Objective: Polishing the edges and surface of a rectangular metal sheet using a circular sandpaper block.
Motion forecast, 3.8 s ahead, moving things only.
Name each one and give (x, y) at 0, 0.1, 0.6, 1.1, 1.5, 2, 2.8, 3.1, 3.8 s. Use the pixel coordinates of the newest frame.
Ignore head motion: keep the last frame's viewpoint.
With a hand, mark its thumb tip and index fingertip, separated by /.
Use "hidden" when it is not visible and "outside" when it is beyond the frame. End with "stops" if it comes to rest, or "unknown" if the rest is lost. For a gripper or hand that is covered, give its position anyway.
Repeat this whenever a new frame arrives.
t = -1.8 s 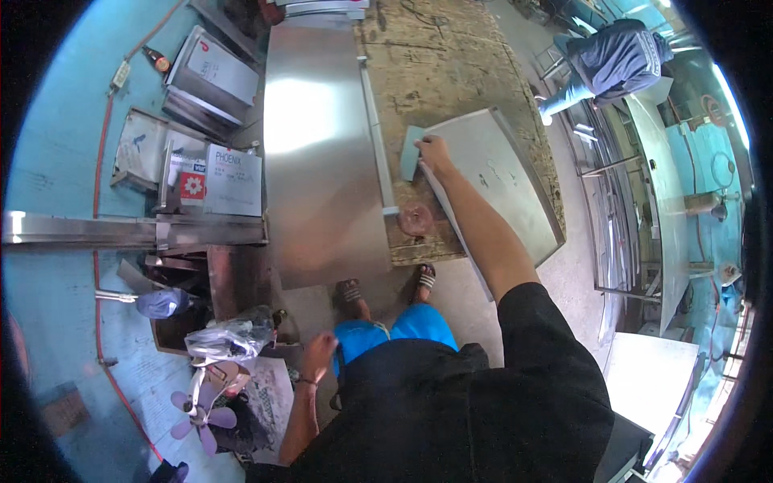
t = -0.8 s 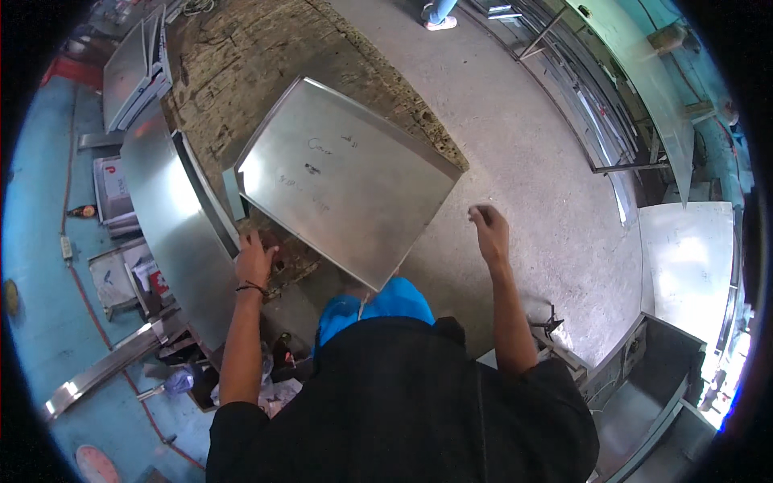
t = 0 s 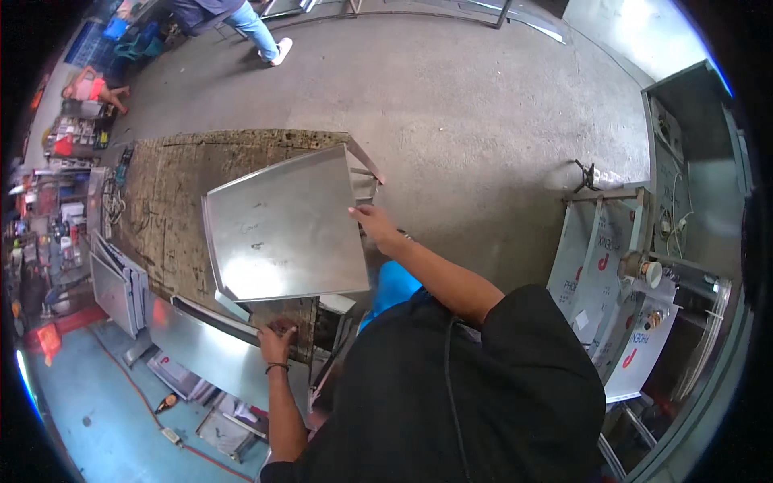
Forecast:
round sandpaper disc: (281, 328) (282, 329) (288, 335) (354, 229) (363, 176) (368, 193) (373, 175) (379, 226) (368, 154)
left hand: (295, 332)/(266, 327) (296, 331)/(267, 327) (288, 331)/(277, 332) (344, 215)/(340, 209) (353, 166)/(349, 163) (361, 175)/(359, 177) (371, 174)/(365, 174) (377, 212)/(372, 211) (364, 153)/(356, 149)
right hand: (349, 208)/(347, 215) (348, 210)/(347, 216) (370, 194)/(371, 205) (366, 163)/(331, 147) (365, 166)/(328, 149) (369, 165)/(330, 149) (369, 165)/(329, 152) (366, 164)/(330, 158) (269, 221)/(252, 228)

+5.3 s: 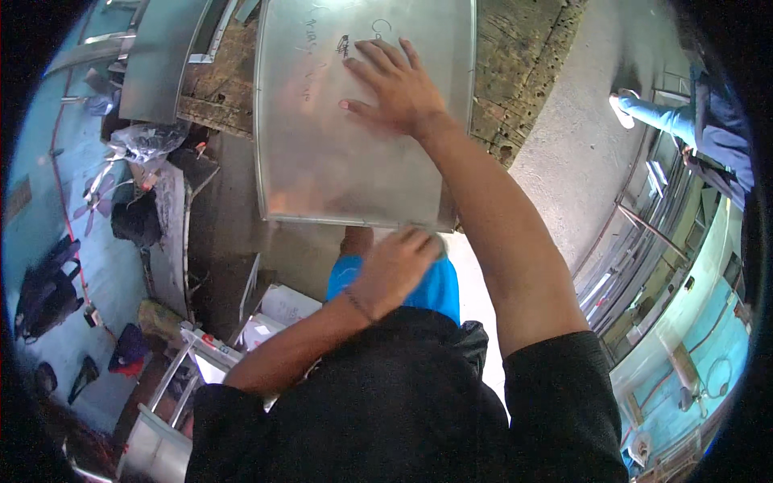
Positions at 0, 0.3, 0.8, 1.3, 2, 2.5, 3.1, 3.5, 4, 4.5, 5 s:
round sandpaper disc: (435, 244) (447, 239) (452, 241) (403, 235) (343, 233) (323, 232) (364, 233) (369, 232) (304, 224) (366, 228) (379, 226)
left hand: (421, 258)/(427, 240) (428, 255)/(430, 242) (435, 253)/(434, 239) (392, 250)/(397, 232) (351, 247)/(352, 231) (330, 247)/(329, 229) (341, 245)/(344, 230) (349, 248)/(352, 233) (301, 236)/(304, 229) (359, 244)/(361, 231) (373, 248)/(374, 237)

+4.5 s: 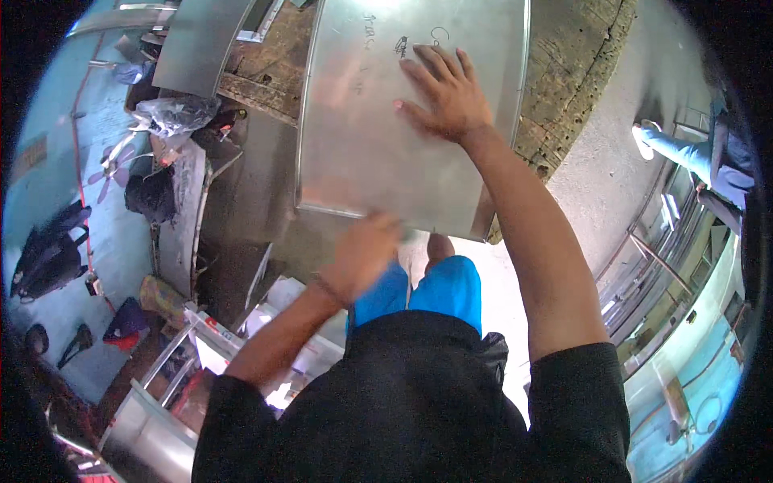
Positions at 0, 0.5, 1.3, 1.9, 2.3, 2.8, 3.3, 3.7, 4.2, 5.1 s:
round sandpaper disc: (400, 229) (413, 229) (483, 250) (466, 249) (465, 249) (349, 224) (404, 231) (459, 243) (410, 233) (392, 237)
left hand: (391, 244)/(394, 233) (406, 250)/(407, 239) (460, 260)/(461, 249) (450, 259)/(449, 250) (459, 262)/(457, 251) (353, 242)/(353, 230) (394, 246)/(394, 236) (443, 257)/(438, 249) (398, 247)/(396, 238) (376, 249)/(366, 241)

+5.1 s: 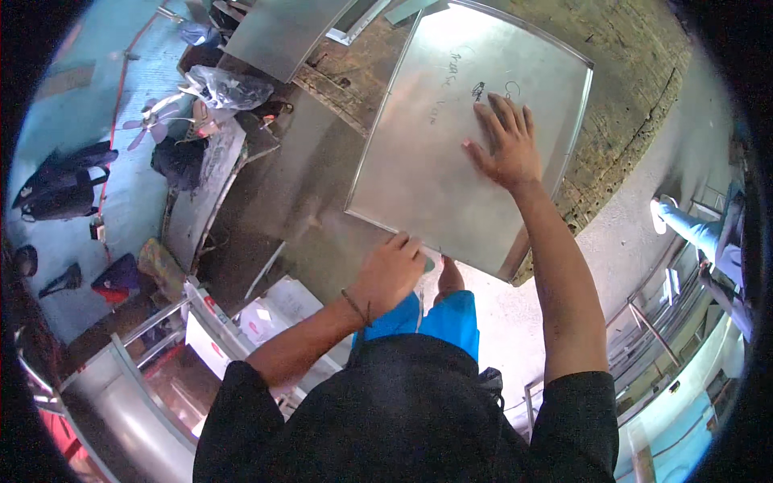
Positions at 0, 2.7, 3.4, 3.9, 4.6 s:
rectangular steel sheet with folded edges: (469, 142) (485, 249) (475, 140) stops
round sandpaper disc: (425, 262) (169, 270) (366, 220) (428, 254) (446, 262)
left hand: (409, 270)/(400, 260) (164, 302)/(139, 229) (358, 228)/(369, 223) (419, 266)/(429, 257) (438, 276)/(442, 266)

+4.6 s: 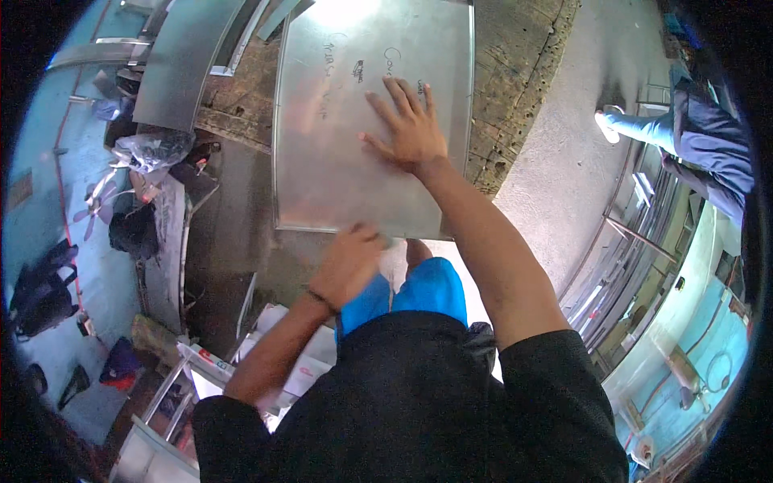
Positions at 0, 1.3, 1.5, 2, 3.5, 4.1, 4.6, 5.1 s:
rectangular steel sheet with folded edges: (371, 118) (365, 120) (368, 120) (368, 120) (369, 122) (368, 114) (366, 113) (348, 113)
round sandpaper disc: (383, 242) (408, 245) (365, 239) (368, 235) (380, 237) (239, 247) (251, 263) (238, 243)
left hand: (379, 258)/(381, 246) (402, 254)/(404, 244) (361, 250)/(361, 239) (374, 252)/(375, 243) (375, 252)/(380, 243) (244, 260)/(242, 248) (253, 268)/(251, 260) (239, 244)/(236, 246)
right hand: (360, 135)/(368, 91) (357, 134)/(366, 92) (360, 134)/(369, 91) (362, 135)/(370, 91) (368, 132)/(372, 90) (369, 130)/(374, 94) (319, 239)/(315, 221) (316, 237)/(313, 222)

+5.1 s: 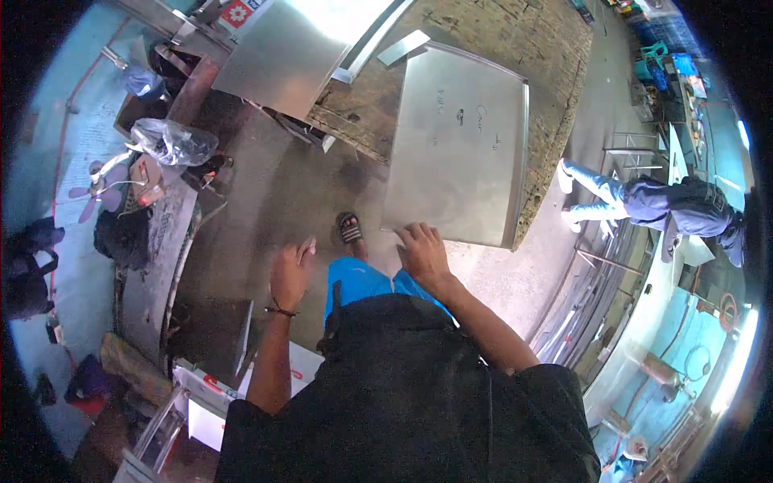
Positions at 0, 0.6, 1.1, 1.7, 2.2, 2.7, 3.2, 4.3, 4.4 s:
round sandpaper disc: (308, 248) (311, 244) (320, 245) (335, 254) (337, 253) (335, 253) (322, 260) (274, 241) (275, 241)
left hand: (313, 248)/(301, 252) (316, 246)/(316, 236) (329, 245)/(321, 238) (345, 255)/(335, 246) (350, 253)/(337, 246) (345, 252)/(334, 243) (335, 257)/(323, 253) (283, 237)/(275, 244) (283, 236)/(277, 242)
right hand: (398, 246)/(398, 232) (400, 236)/(400, 232) (441, 248)/(438, 237) (478, 249)/(478, 241) (486, 247)/(486, 241) (493, 246)/(492, 240) (449, 226)/(452, 220) (383, 182)/(391, 169) (385, 184)/(394, 170)

